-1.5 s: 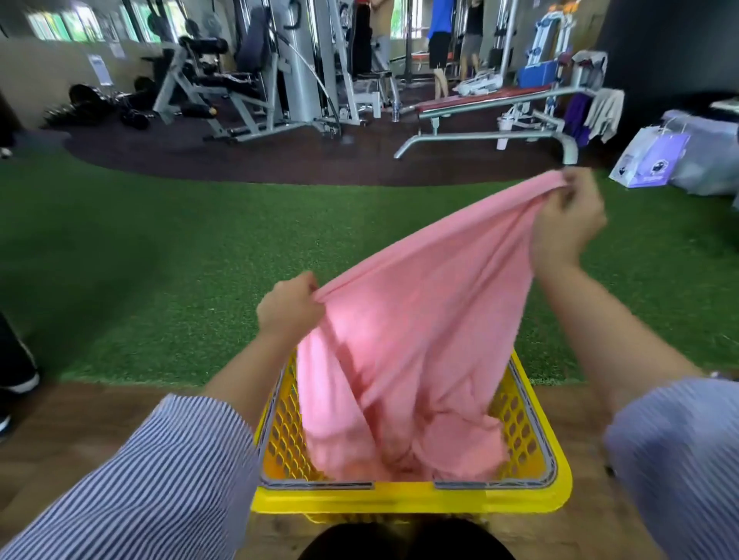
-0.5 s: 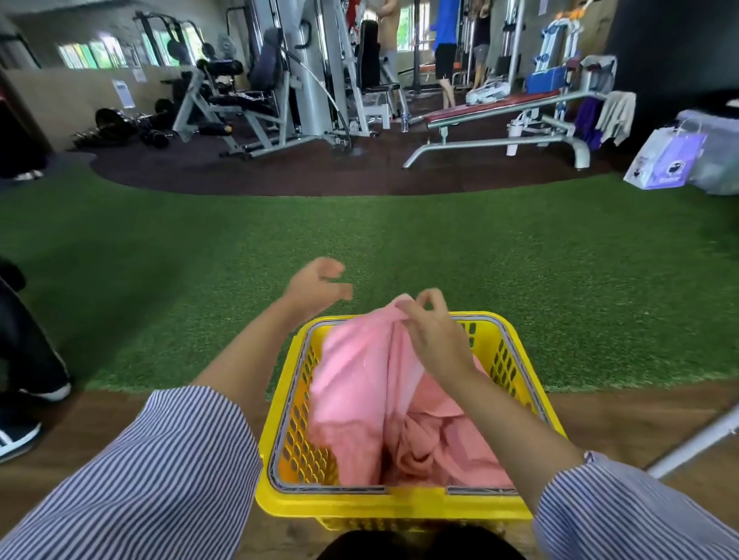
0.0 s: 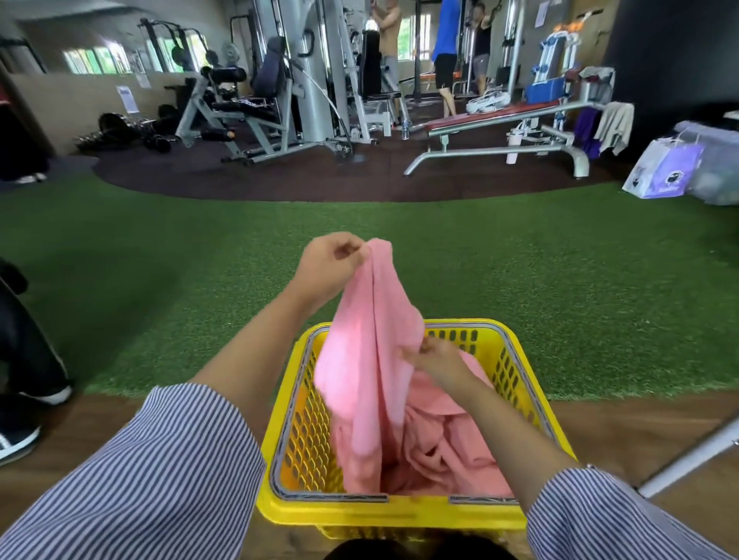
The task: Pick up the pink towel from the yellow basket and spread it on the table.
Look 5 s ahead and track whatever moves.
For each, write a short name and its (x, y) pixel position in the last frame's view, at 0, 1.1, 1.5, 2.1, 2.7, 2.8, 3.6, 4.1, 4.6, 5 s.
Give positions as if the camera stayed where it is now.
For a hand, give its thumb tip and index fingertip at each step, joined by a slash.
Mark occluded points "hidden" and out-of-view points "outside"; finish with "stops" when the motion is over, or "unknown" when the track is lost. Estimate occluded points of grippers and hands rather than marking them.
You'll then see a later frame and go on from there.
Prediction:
pink towel: (387, 387) (416, 383) (412, 383) (410, 351) (444, 445) (449, 451) hidden hidden hidden outside
left hand: (360, 249)/(364, 254) (410, 244)/(401, 243) (383, 237)/(389, 240) (242, 273)/(258, 264) (409, 303)/(426, 304) (440, 327)/(451, 334) unknown
right hand: (396, 353)/(406, 355) (434, 206)/(434, 213) (437, 256)/(436, 257) (588, 237)/(581, 249) (522, 336)/(527, 354) (528, 361)/(517, 368) unknown

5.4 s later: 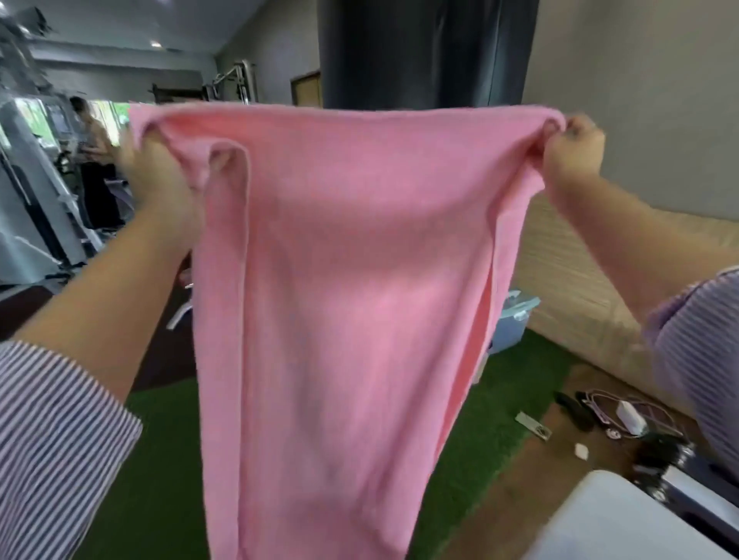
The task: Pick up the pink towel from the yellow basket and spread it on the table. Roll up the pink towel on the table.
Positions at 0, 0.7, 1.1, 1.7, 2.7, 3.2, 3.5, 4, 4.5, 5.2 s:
pink towel: (346, 312) (435, 394) (475, 482) outside outside hidden hidden hidden hidden hidden
left hand: (167, 137)/(172, 124) (265, 323)/(283, 317) (340, 433)/(353, 427) outside unknown
right hand: (548, 130)/(540, 135) (596, 252)/(583, 246) (611, 349)/(608, 347) outside outside unknown

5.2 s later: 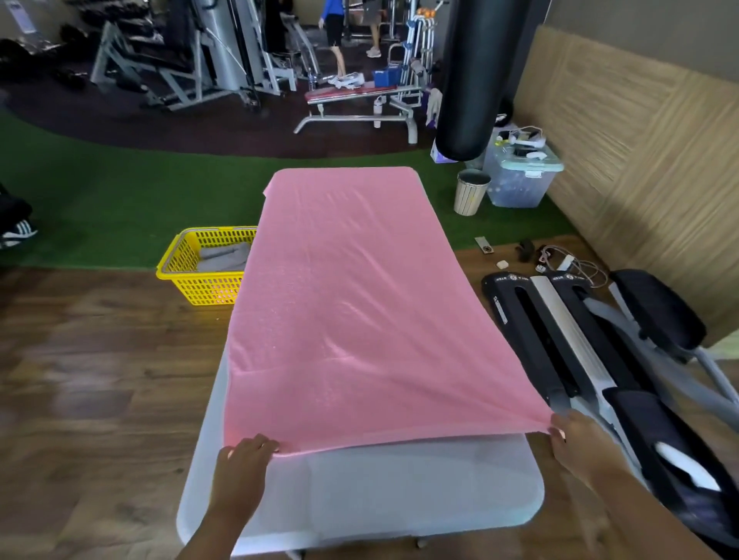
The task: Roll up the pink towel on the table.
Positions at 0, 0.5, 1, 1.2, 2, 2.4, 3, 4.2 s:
pink towel: (360, 300) (360, 313) (355, 326) stops
left hand: (254, 467)/(275, 460) (242, 491)/(254, 479) (231, 523)/(244, 512) (217, 532)/(239, 512) (218, 503)/(219, 503) (230, 522)/(239, 507) (193, 540)/(219, 512) (191, 524)/(194, 517)
right hand: (561, 437)/(557, 437) (526, 478)/(515, 467) (536, 510)/(530, 506) (537, 511)/(528, 505) (527, 491)/(531, 491) (547, 515)/(530, 503) (539, 508)/(524, 498) (535, 498)/(530, 495)

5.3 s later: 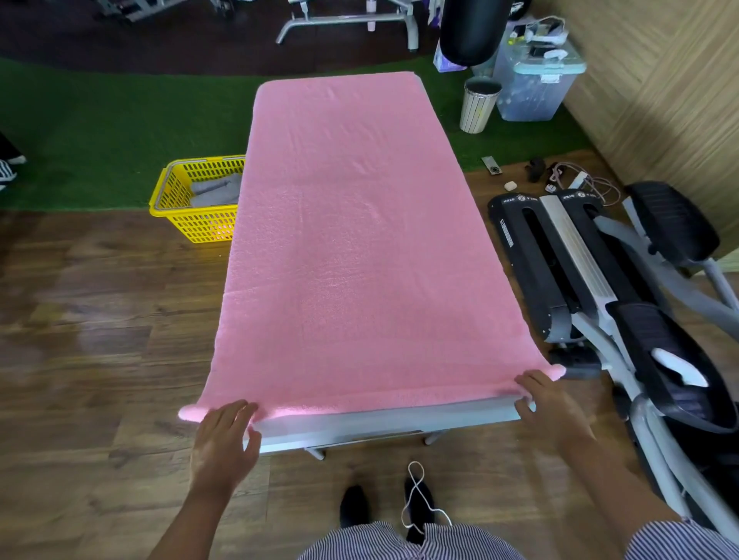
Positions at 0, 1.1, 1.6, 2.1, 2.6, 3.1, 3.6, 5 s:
left hand: (246, 425)/(253, 411) (243, 422)/(241, 412) (230, 428)/(246, 407) (232, 425)/(254, 402) (237, 429)/(258, 402) (256, 421)/(266, 404) (254, 418)/(260, 405) (260, 399)/(264, 396)
right hand: (532, 409)/(521, 392) (549, 413)/(528, 388) (538, 399)/(528, 386) (541, 405)/(523, 382) (526, 400)/(518, 393) (524, 398)/(518, 391) stops

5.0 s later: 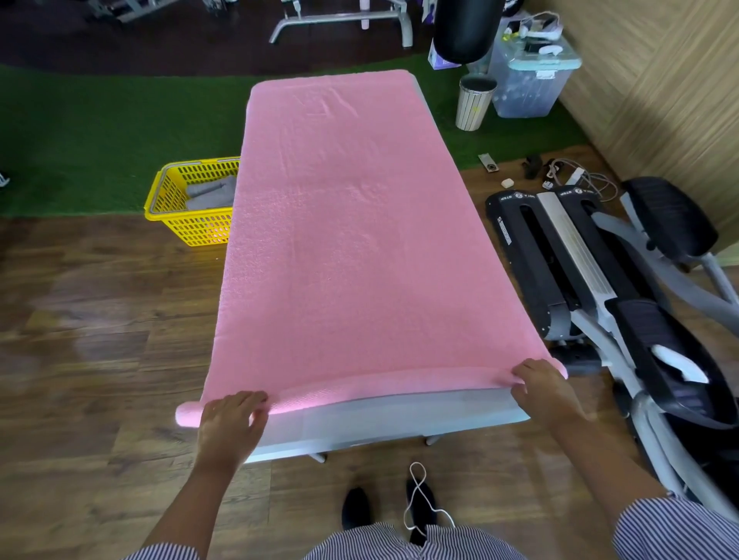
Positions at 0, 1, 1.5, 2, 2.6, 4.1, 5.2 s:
left hand: (258, 406)/(262, 404) (242, 410)/(249, 407) (245, 412)/(248, 398) (244, 400)/(246, 400) (247, 410)/(250, 411) (250, 421)/(249, 404) (246, 412)/(245, 407)
right hand: (526, 395)/(519, 383) (519, 379)/(521, 397) (524, 387)/(511, 366) (520, 373)/(509, 359) (520, 379)/(513, 370) (537, 384)/(527, 365) (530, 379)/(525, 376)

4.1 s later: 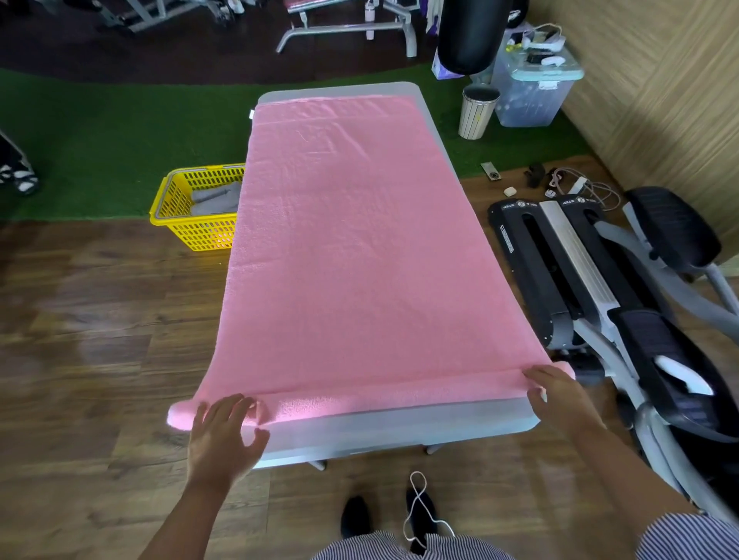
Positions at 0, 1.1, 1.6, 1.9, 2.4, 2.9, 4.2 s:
pink towel: (360, 266) (358, 265) (359, 264) (357, 271) (358, 266) (359, 278) (357, 280)
left hand: (250, 428)/(250, 411) (246, 419)/(245, 413) (249, 428)/(245, 401) (241, 413)/(242, 410) (249, 429)/(251, 399) (252, 414)/(251, 400) (250, 420)/(251, 406)

